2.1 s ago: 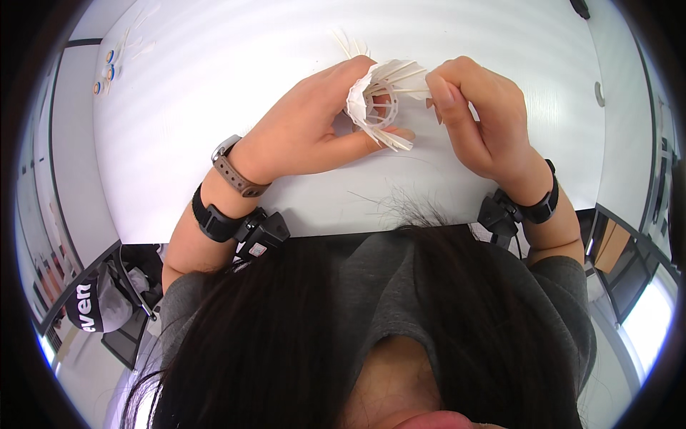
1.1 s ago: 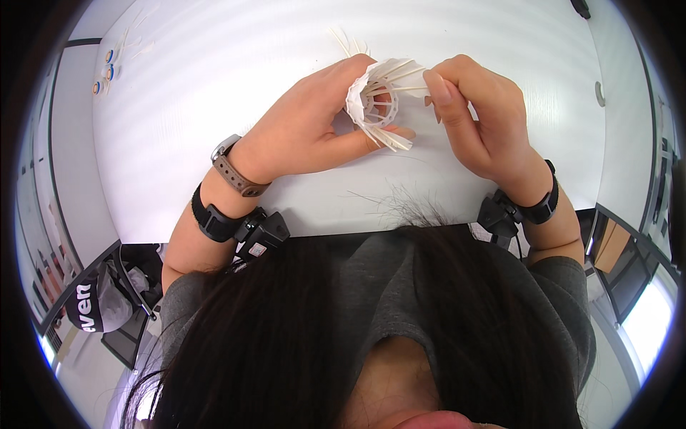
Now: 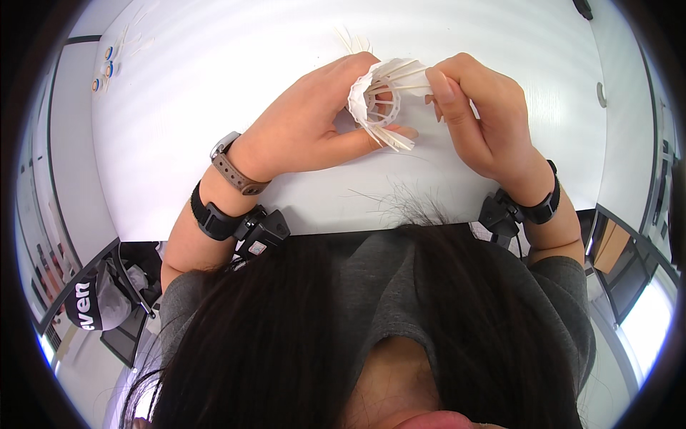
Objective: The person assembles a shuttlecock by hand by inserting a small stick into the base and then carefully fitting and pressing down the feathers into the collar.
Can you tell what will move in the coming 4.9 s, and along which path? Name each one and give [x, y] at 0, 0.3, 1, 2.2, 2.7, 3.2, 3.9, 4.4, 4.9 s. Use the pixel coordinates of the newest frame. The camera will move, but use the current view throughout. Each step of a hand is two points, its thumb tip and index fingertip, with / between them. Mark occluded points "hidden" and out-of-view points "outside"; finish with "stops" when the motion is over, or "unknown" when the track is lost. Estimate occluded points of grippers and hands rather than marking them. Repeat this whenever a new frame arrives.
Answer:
white feather shuttlecock: [382, 101] [381, 100] [379, 88] [372, 93] [377, 88] [371, 98] [360, 90] [383, 83] [386, 89]
left hand: [394, 141]/[389, 94] [390, 142]/[392, 93] [388, 128]/[385, 75] [385, 134]/[382, 79] [389, 132]/[385, 73] [368, 131]/[381, 77] [376, 126]/[383, 76] [390, 119]/[386, 69] [389, 126]/[391, 71]
right hand: [427, 83]/[426, 90] [423, 86]/[420, 89] [416, 69]/[414, 83] [405, 77]/[406, 84] [418, 84]/[419, 83] [392, 90]/[410, 99] [384, 93]/[385, 94] [399, 99]/[403, 87] [420, 79]/[420, 84]

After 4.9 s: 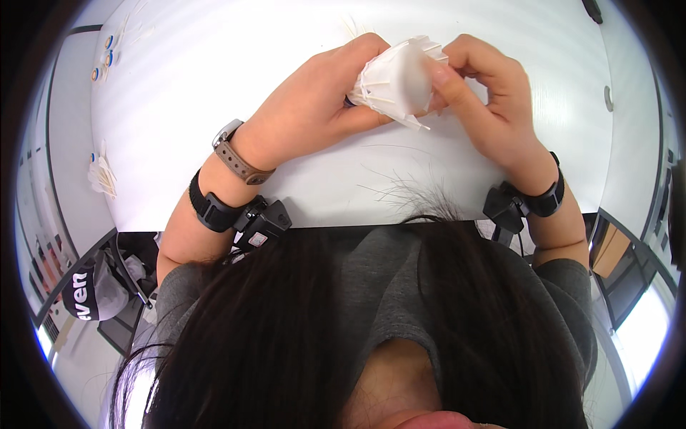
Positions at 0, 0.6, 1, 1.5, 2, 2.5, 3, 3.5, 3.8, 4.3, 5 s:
white feather shuttlecock: [394, 82] [393, 64] [396, 64] [397, 67] [395, 57] [398, 68] [404, 74] [407, 75] [409, 77] [409, 72] [411, 60]
left hand: [396, 119]/[400, 64] [398, 119]/[399, 55] [396, 113]/[400, 53] [398, 113]/[396, 62] [388, 100]/[397, 62] [394, 111]/[399, 54] [393, 111]/[397, 54] [392, 112]/[396, 57] [392, 113]/[400, 60] [401, 108]/[396, 62] [412, 98]/[399, 52]
right hand: [431, 73]/[430, 77] [433, 76]/[423, 52] [438, 68]/[425, 53] [447, 61]/[431, 46] [452, 59]/[432, 46] [456, 65]/[432, 37] [457, 54]/[433, 36] [451, 55]/[433, 40] [450, 59]/[432, 45] [450, 51]/[435, 47] [451, 39]/[434, 40]

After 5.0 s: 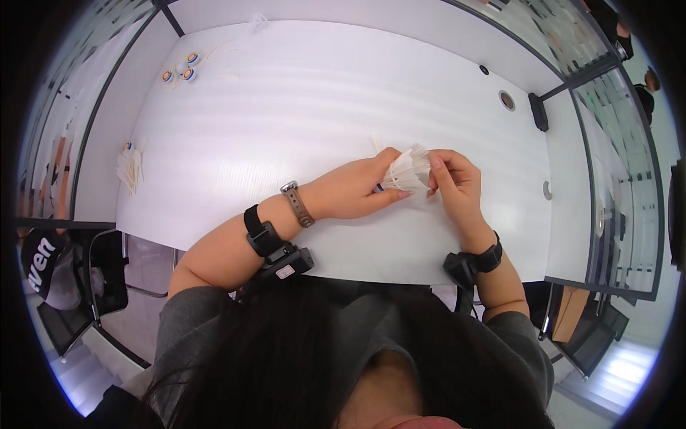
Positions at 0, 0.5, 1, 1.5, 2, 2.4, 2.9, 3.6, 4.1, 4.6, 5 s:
white feather shuttlecock: [406, 172] [392, 138] [298, 74] [291, 96] [335, 115] [322, 90] [347, 105] [373, 162] [366, 154] [373, 153] [376, 182]
single white feather: hidden hidden hidden hidden [249, 72] [297, 102] [380, 162] hidden hidden hidden hidden
left hand: [404, 195]/[399, 166] [401, 167]/[393, 137] [330, 88]/[323, 78] [328, 101]/[324, 91] [366, 136]/[334, 83] [351, 105]/[344, 105] [356, 127]/[349, 98] [378, 173]/[376, 137] [374, 170]/[372, 129] [378, 171]/[375, 150] [378, 195]/[380, 170]
right hand: [432, 160]/[422, 160] [434, 144]/[420, 142] [342, 120]/[337, 107] [261, 121]/[250, 87] [263, 119]/[252, 84] [378, 168]/[369, 128] [393, 209]/[376, 178] [400, 218]/[387, 193] [402, 223]/[390, 194] [408, 206]/[399, 188] [418, 199]/[407, 189]

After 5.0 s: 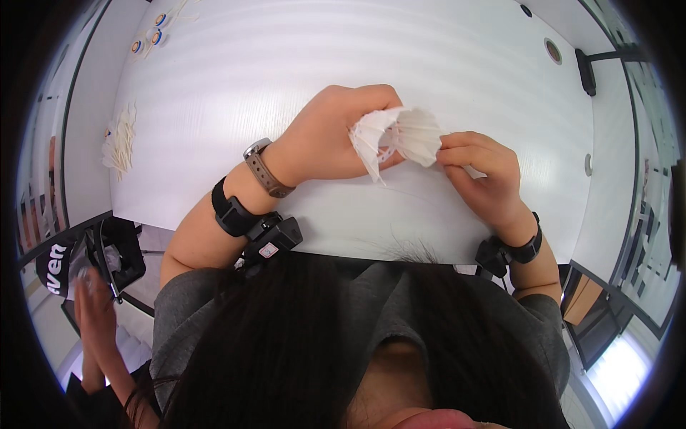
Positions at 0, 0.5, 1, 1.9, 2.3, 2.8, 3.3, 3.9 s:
white feather shuttlecock: [391, 139] [398, 152] [399, 159] [400, 147] [401, 128] [373, 117] [380, 139] [391, 138]
single white feather: hidden [463, 166] [460, 161] [459, 133] [479, 123] [470, 118] [462, 124] [462, 126]
left hand: [394, 155]/[397, 124] [391, 167]/[401, 139] [390, 171]/[402, 144] [406, 166]/[401, 145] [408, 157]/[413, 128] [413, 155]/[407, 124] [401, 157]/[406, 133] [400, 158]/[400, 137]
right hand: [445, 161]/[432, 151] [440, 167]/[435, 157] [441, 163]/[433, 153] [452, 148]/[439, 135] [486, 121]/[480, 117] [476, 115]/[469, 109] [463, 122]/[458, 118] [457, 124]/[452, 125]

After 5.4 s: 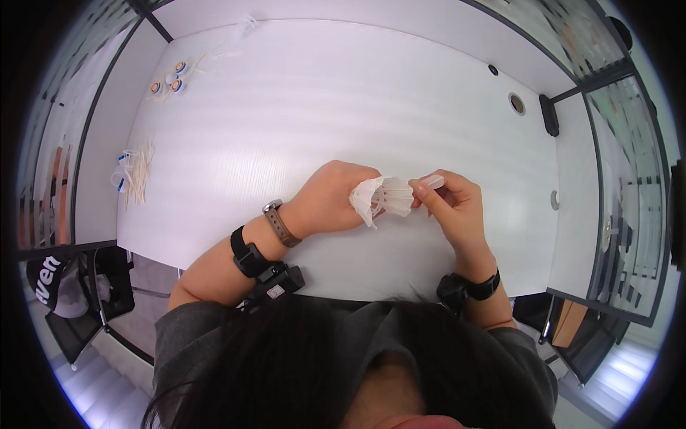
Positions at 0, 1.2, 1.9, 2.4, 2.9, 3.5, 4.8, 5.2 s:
white feather shuttlecock: [379, 198] [382, 180] [381, 186] [383, 189] [386, 192] stops
single white feather: [428, 184] [433, 185] [423, 193] [418, 194] [420, 193] [416, 192] [409, 196] [413, 198]
left hand: [383, 210]/[376, 196] [387, 201]/[389, 172] [387, 198]/[388, 170] [386, 203]/[386, 176] [391, 205]/[387, 182] [380, 201]/[382, 182] [384, 211]/[385, 186] [385, 210]/[384, 180]
right hand: [416, 187]/[412, 187] [421, 189]/[414, 184] [412, 192]/[408, 182] [409, 195]/[404, 188] [409, 194]/[407, 196] [406, 193]/[403, 195] [392, 200]/[388, 209] [402, 203]/[400, 206]

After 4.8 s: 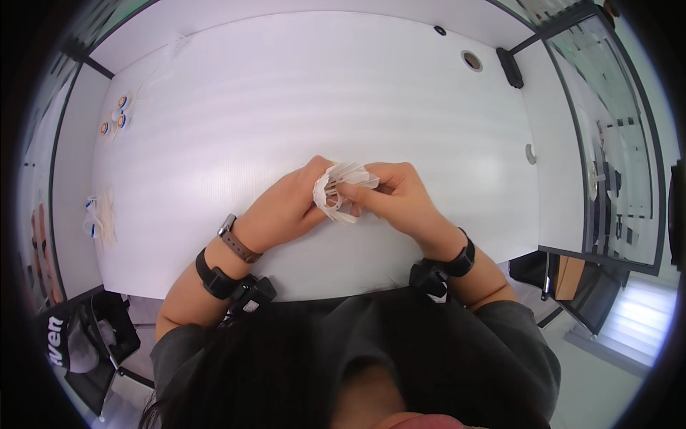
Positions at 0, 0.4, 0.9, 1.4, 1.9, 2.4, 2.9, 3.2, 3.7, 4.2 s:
white feather shuttlecock: [340, 190] [336, 187] [335, 196] [331, 189] [333, 183] [331, 184] [331, 180] [332, 190] [334, 200] [324, 201]
single white feather: [362, 181] [367, 182] [362, 190] [357, 184] [357, 177] [358, 177] [356, 172] [356, 176] [360, 190] [352, 191]
left hand: [340, 202]/[336, 176] [340, 200]/[333, 170] [342, 203]/[335, 177] [333, 195]/[331, 169] [336, 199]/[318, 171] [335, 193]/[313, 172] [336, 196]/[320, 172] [337, 202]/[318, 174] [337, 201]/[324, 176] [327, 206]/[318, 179]
right hand: [345, 189]/[344, 199] [355, 190]/[355, 194] [357, 192]/[365, 198] [352, 189]/[365, 200] [357, 183]/[362, 188] [356, 179]/[356, 191] [360, 176]/[359, 180] [359, 182]/[362, 187] [352, 200]/[368, 196] [346, 197]/[358, 202]

